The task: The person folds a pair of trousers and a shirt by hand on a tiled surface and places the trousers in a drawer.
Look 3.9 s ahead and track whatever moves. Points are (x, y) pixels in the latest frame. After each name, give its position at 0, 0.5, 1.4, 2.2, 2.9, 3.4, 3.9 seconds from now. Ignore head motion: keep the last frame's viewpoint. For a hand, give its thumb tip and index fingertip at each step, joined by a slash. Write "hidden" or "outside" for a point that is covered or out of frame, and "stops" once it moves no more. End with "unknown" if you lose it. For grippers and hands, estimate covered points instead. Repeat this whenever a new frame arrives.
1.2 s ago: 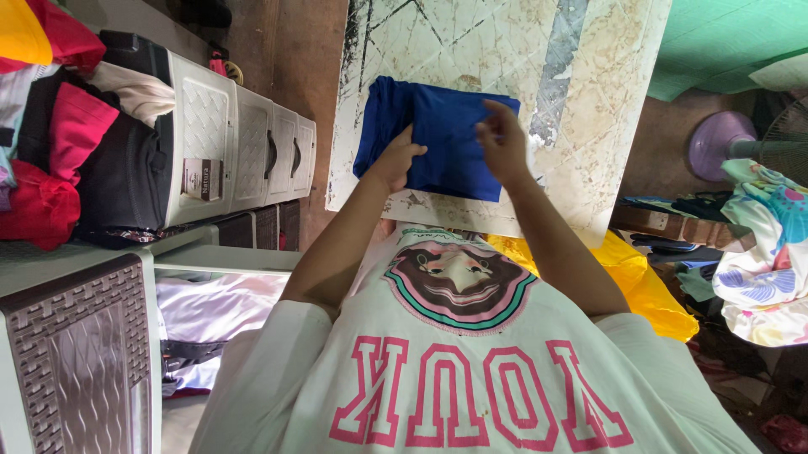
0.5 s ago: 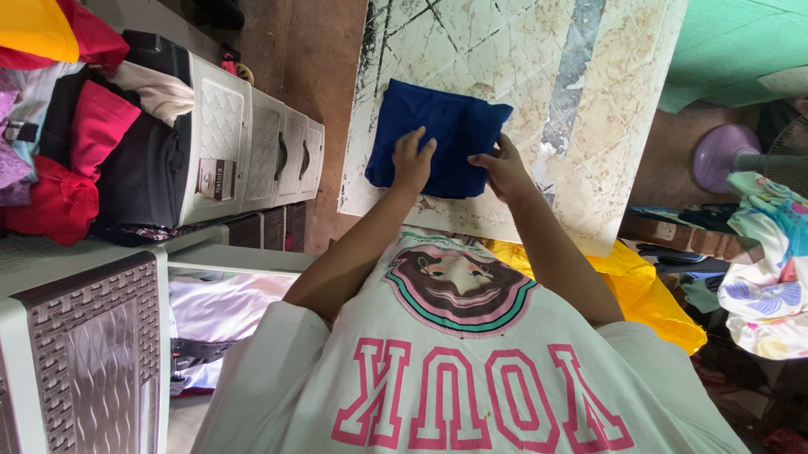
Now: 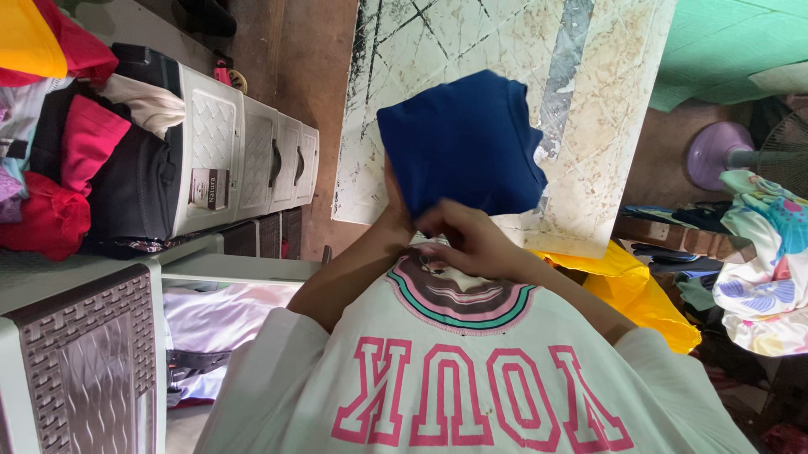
folded blue shirt: (462, 145) (477, 127) outside outside outside outside outside
left hand: (388, 143)/(431, 134) (369, 123)/(440, 93) outside (351, 16)/(358, 13) (340, 24)/(323, 27) outside outside
right hand: (431, 249)/(431, 228) (587, 154)/(530, 116) outside outside outside outside outside

